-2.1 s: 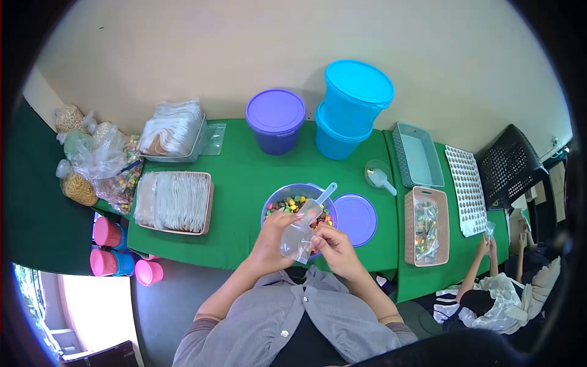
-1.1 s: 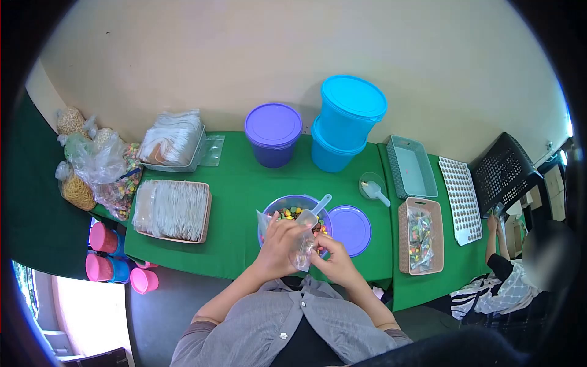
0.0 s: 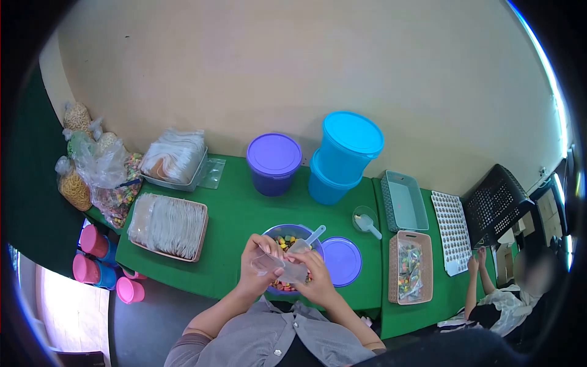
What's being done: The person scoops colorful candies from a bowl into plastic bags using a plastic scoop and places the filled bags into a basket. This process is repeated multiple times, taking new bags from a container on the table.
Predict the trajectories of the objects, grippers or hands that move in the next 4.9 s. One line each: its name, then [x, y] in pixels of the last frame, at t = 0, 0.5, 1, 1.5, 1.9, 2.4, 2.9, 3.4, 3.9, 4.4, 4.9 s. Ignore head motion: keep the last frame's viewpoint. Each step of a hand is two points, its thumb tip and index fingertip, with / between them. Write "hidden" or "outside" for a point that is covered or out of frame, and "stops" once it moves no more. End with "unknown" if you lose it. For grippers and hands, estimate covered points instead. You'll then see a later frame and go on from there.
clear plastic scoop: [305, 243] [305, 243] [298, 251] [313, 262] [303, 265] [300, 255] [293, 256] [292, 254] [314, 248] [315, 249] [303, 239]
clear zip bag: [281, 269] [246, 243] [248, 248] [257, 251] [258, 254] [257, 255] [256, 255] [241, 249] [264, 260] [275, 252] [260, 244]
left hand: [288, 271]/[269, 250] [240, 246]/[220, 232] [262, 250]/[250, 236] [269, 254]/[258, 241] [269, 256]/[260, 243] [268, 258]/[259, 243] [267, 258]/[256, 244] [253, 250]/[240, 237] [282, 265]/[275, 243] [293, 265]/[288, 240] [275, 249]/[264, 235]
right hand: [287, 285]/[288, 254] [312, 245]/[332, 227] [298, 249]/[302, 247] [320, 253]/[323, 255] [313, 261]/[314, 261] [302, 250]/[302, 249] [305, 249]/[303, 249] [308, 248]/[305, 248] [339, 241]/[335, 239] [332, 244]/[333, 239] [312, 238]/[313, 236]

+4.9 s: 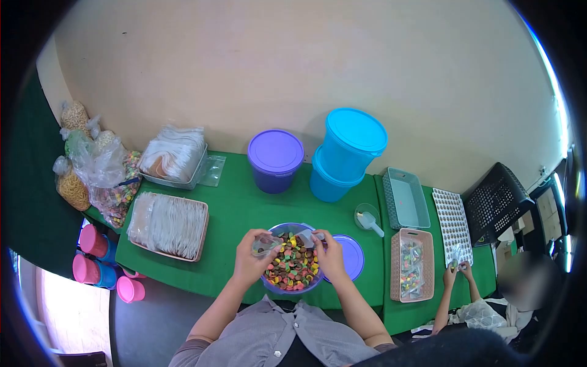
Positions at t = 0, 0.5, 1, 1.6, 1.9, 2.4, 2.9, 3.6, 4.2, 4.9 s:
clear plastic scoop: [307, 239] [304, 241] [300, 256] [301, 254] [314, 243] [315, 252] [319, 253] [307, 263] [310, 256] [310, 256]
clear zip bag: [264, 245] [259, 245] [257, 247] [251, 246] [266, 250] [270, 261] [273, 263] [261, 245] [300, 270] [312, 272]
left hand: [279, 249]/[268, 235] [274, 251]/[262, 231] [270, 251]/[259, 234] [265, 250]/[252, 233] [276, 257]/[267, 238] [294, 271]/[294, 244] [300, 272]/[301, 244] [247, 232]/[252, 226] [300, 263]/[298, 259] [294, 260]/[301, 253]
right hand: [316, 237]/[317, 235] [314, 236]/[313, 236] [311, 243]/[310, 243] [319, 241]/[314, 242] [340, 233]/[333, 234] [335, 240]/[333, 239] [341, 239]/[338, 240] [318, 253]/[319, 253] [306, 261]/[306, 258] [335, 259]/[324, 254]

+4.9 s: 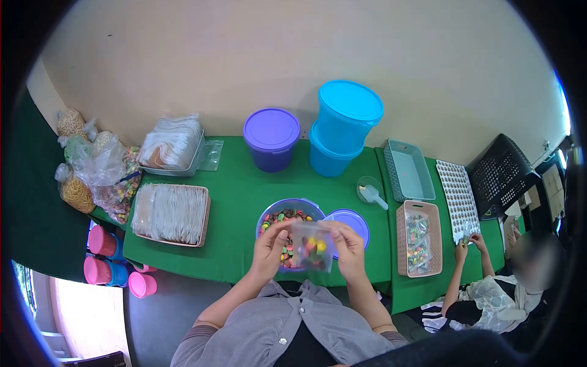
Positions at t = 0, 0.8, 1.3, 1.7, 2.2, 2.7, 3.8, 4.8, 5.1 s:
clear zip bag: [311, 246] [315, 258] [431, 221] [418, 234] [418, 235] hidden hidden hidden hidden
clear zip bag: hidden hidden hidden hidden hidden hidden [190, 189] [270, 211] [296, 217]
left hand: [290, 234]/[299, 227] [305, 244]/[313, 240] [217, 211]/[213, 204] [200, 228]/[192, 218] [196, 223]/[192, 220] [164, 212]/[166, 214] [182, 210]/[182, 208] [211, 221]/[208, 216] [204, 217]/[202, 214]
right hand: [333, 231]/[322, 227] [323, 239]/[321, 236] [438, 229]/[442, 224] [414, 244]/[423, 244] [417, 227]/[426, 224] [410, 218]/[418, 211] [344, 200]/[348, 188] unknown

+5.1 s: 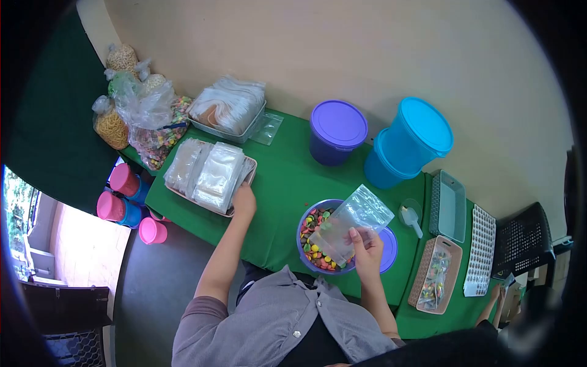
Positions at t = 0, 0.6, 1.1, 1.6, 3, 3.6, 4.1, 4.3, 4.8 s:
clear plastic scoop: [360, 242] [360, 242] [360, 242] [360, 242] [360, 242] [360, 242] [360, 242] [352, 241] [338, 224]
clear zip bag: [351, 225] [339, 233] [326, 245] [324, 231] [318, 255] [320, 253] [261, 215] [259, 217] [275, 221]
left hand: [246, 190]/[244, 186] [289, 205]/[281, 183] [326, 244]/[323, 223] [343, 269]/[358, 249] [332, 260]/[316, 243] [338, 267]/[325, 229] [277, 211]/[263, 192] [276, 216]/[264, 194] [293, 225]/[286, 202]
right hand: [353, 231]/[350, 233] [339, 244]/[338, 242] [354, 246]/[358, 238] [338, 265]/[347, 255] [342, 233]/[327, 234] [316, 274]/[332, 239] [372, 232]/[388, 220] [360, 234]/[367, 225] [342, 237]/[339, 226]

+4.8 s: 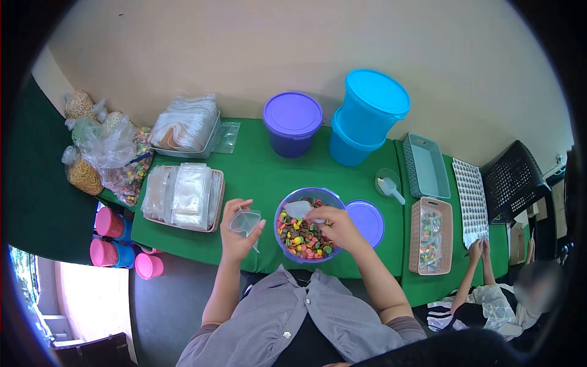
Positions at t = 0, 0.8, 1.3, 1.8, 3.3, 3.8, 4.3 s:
clear plastic scoop: [303, 211] [311, 214] [312, 217] [308, 221] [361, 214] [370, 209] [382, 210]
clear zip bag: [245, 224] [251, 222] [252, 220] [253, 220] [287, 220] [293, 218] [330, 227]
left hand: [263, 224]/[250, 203] [268, 225]/[256, 203] [269, 223]/[258, 203] [269, 222]/[257, 202] [321, 234]/[322, 206] [329, 230]/[330, 203] [342, 241]/[337, 210]
right hand: [316, 222]/[310, 213] [322, 214]/[319, 210] [324, 212]/[326, 209] [324, 216]/[322, 215] [366, 209]/[366, 202] [368, 207]/[368, 200] [358, 224]/[365, 212]

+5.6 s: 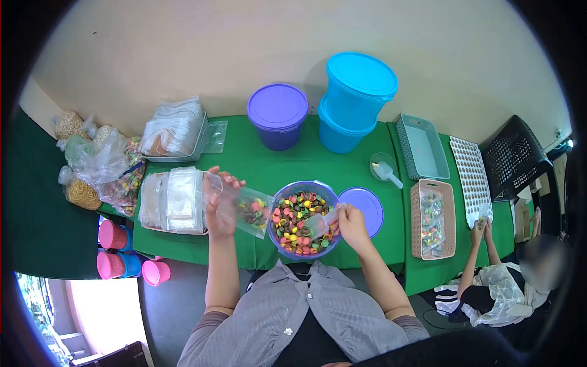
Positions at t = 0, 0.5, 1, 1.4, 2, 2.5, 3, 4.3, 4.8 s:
clear plastic scoop: [320, 224] [305, 223] [332, 204] [335, 207] [334, 204] [336, 201] [316, 217] stops
clear zip bag: [241, 207] [233, 211] [278, 214] [290, 219] [288, 219] [274, 207] [190, 230] [205, 265] [203, 253]
left hand: [214, 199]/[218, 167] [210, 203]/[210, 173] [290, 224]/[281, 197] [313, 234]/[307, 201] [309, 232]/[303, 200] [289, 216]/[277, 189] [202, 229]/[184, 207] [217, 268]/[203, 246] [215, 254]/[201, 233]
right hand: [339, 205]/[336, 214] [325, 209]/[318, 215] [367, 190]/[357, 200] [365, 191]/[357, 200] [367, 189]/[358, 198] [369, 188]/[361, 197] [334, 198]/[342, 182] [262, 221]/[264, 209] [226, 235]/[222, 230]

